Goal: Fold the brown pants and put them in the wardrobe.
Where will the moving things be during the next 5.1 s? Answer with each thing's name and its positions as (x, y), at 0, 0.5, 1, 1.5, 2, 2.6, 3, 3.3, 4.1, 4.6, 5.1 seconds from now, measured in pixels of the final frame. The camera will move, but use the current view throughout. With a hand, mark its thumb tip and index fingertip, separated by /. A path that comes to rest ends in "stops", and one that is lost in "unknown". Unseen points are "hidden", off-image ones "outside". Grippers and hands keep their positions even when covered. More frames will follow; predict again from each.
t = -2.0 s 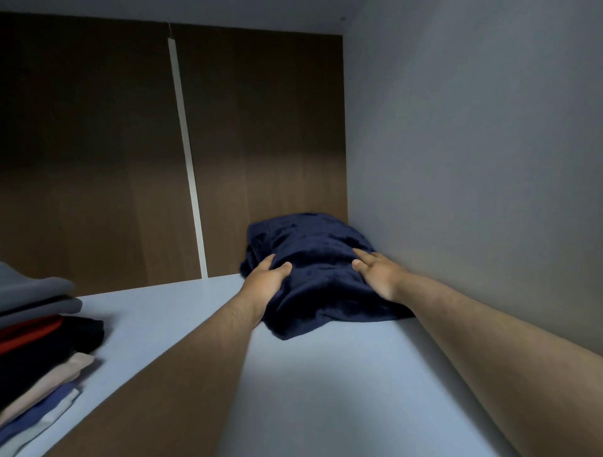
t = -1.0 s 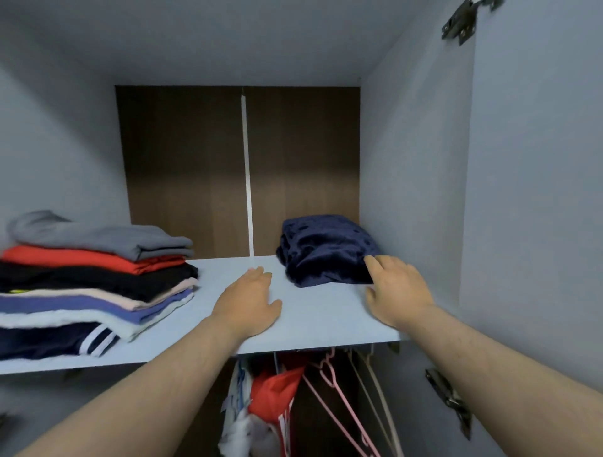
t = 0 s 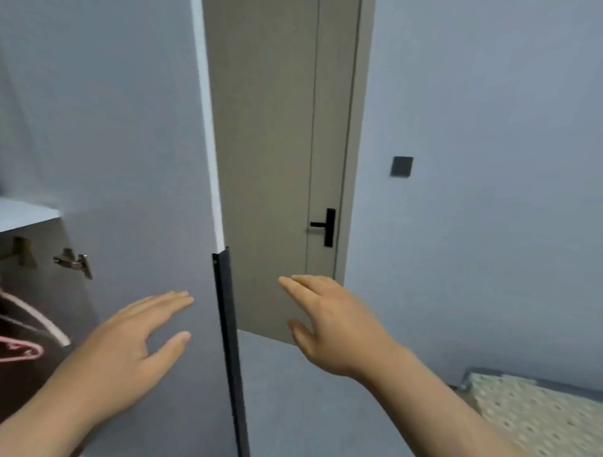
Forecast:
left hand: (188, 335)/(200, 303) (560, 446)/(570, 416) outside outside outside outside outside outside unknown
right hand: (292, 317)/(282, 271) outside outside outside outside outside outside outside unknown

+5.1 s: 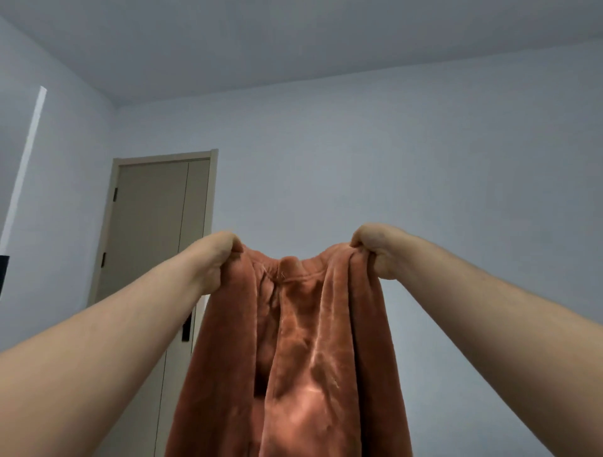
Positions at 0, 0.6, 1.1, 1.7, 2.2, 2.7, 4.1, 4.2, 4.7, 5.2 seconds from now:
brown fleece pants: (297, 358) (272, 381) (278, 390) (280, 397) (262, 396) (259, 396) (253, 420) (247, 423) (280, 437) outside
left hand: (240, 255)/(241, 255) (249, 259)/(262, 251) (250, 286)/(248, 273) (269, 334)/(277, 318) (239, 333)/(253, 311) (234, 330)/(246, 330) (240, 300)/(240, 302) (240, 287)/(236, 293) (247, 456)/(270, 450) (246, 452)/(265, 433)
right hand: (356, 250)/(347, 256) (283, 315)/(286, 320) (279, 304)/(270, 310) (283, 342)/(251, 324) (291, 382)/(303, 372) (281, 342)/(276, 322) (268, 388)/(256, 383) (242, 417)/(249, 380) (294, 342)/(296, 338) (380, 419)/(385, 391)

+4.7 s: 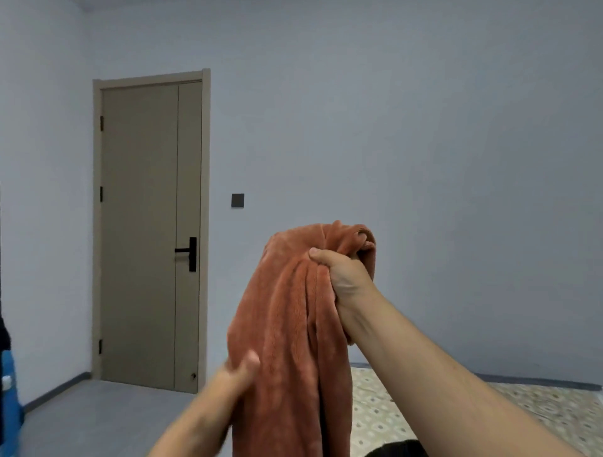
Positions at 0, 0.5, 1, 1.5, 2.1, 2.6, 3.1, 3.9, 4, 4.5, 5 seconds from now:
brown fleece pants: (294, 335) (295, 378) outside outside outside outside outside outside outside outside outside
left hand: (266, 345)/(283, 346) (261, 349)/(276, 336) outside outside outside outside outside outside outside outside outside
right hand: (306, 253)/(307, 251) (385, 326)/(390, 303) outside outside outside outside outside outside outside outside (446, 414)/(431, 400)

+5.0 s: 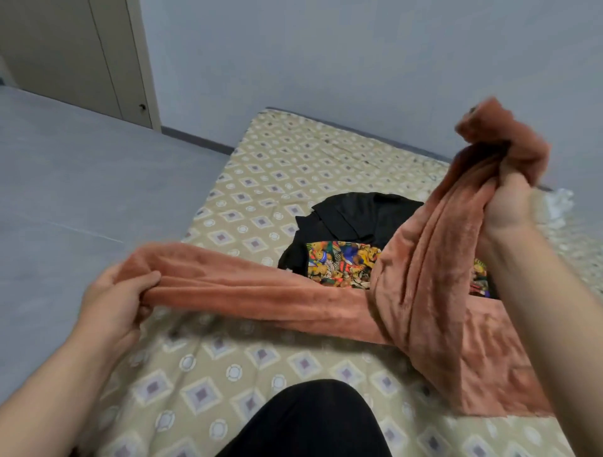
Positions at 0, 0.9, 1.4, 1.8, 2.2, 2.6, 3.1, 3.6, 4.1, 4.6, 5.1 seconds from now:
brown fleece pants: (415, 306) (391, 349) (375, 364) (362, 345) (345, 346) (343, 353) (345, 352) (403, 353) (461, 350) (447, 341) (485, 355)
left hand: (160, 276)/(154, 268) (142, 321)/(148, 332) (140, 298)/(156, 291) (130, 319)/(139, 322) (143, 298)/(131, 305) (137, 362)/(135, 358) (154, 337)/(162, 339) (179, 287)/(194, 277) (379, 297)/(392, 291) (367, 345)/(383, 337) (429, 347)/(420, 299)
right hand: (503, 146)/(498, 120) (290, 319)/(270, 299) (321, 332)/(319, 330) (302, 292)/(303, 264) (227, 393)/(240, 343) (240, 392)/(236, 382) (218, 370)/(231, 361) (273, 344)/(286, 295) (407, 313)/(416, 295) (401, 338)/(409, 337) (593, 353)/(592, 355)

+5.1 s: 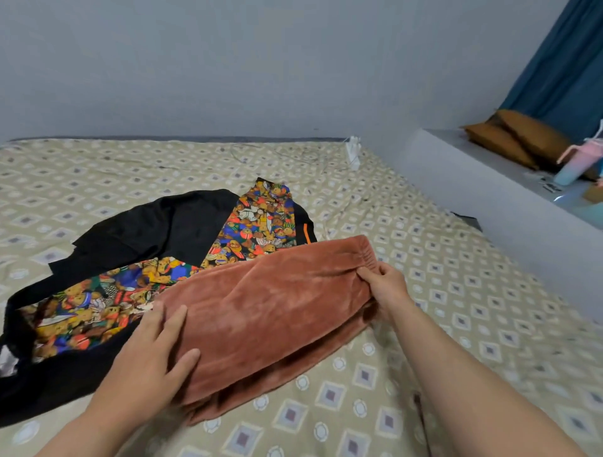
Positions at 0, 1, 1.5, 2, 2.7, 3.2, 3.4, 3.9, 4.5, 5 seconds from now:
brown fleece pants: (269, 320) (102, 289) outside outside outside outside outside outside outside outside
left hand: (197, 347)/(181, 300) outside outside outside outside outside outside unknown
right hand: (356, 269)/(358, 271) (250, 270)/(242, 256) (73, 342)/(108, 344) outside outside outside outside outside outside outside

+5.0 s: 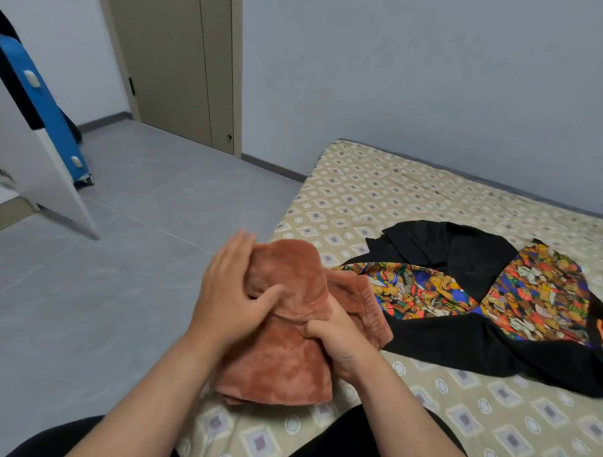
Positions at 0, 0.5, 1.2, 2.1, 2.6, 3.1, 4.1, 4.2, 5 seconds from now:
brown fleece pants: (294, 322) (295, 315) (332, 308) (332, 303) (321, 305) (321, 306) (308, 319) (299, 335) (286, 338)
left hand: (281, 285)/(256, 235) (298, 227)/(292, 237) (313, 321)/(298, 273) (284, 246)/(283, 255) (279, 271)/(248, 268) (300, 300)/(276, 300) (264, 324)/(278, 316) (244, 347)/(259, 337) (258, 323)/(269, 315)
right hand: (301, 334)/(291, 291) (300, 317)/(294, 299) (362, 291)/(366, 266) (273, 357)/(284, 352) (350, 285)/(360, 274) (345, 291)/(355, 297) (279, 310)/(289, 286) (271, 343)/(274, 321) (309, 323)/(303, 294)

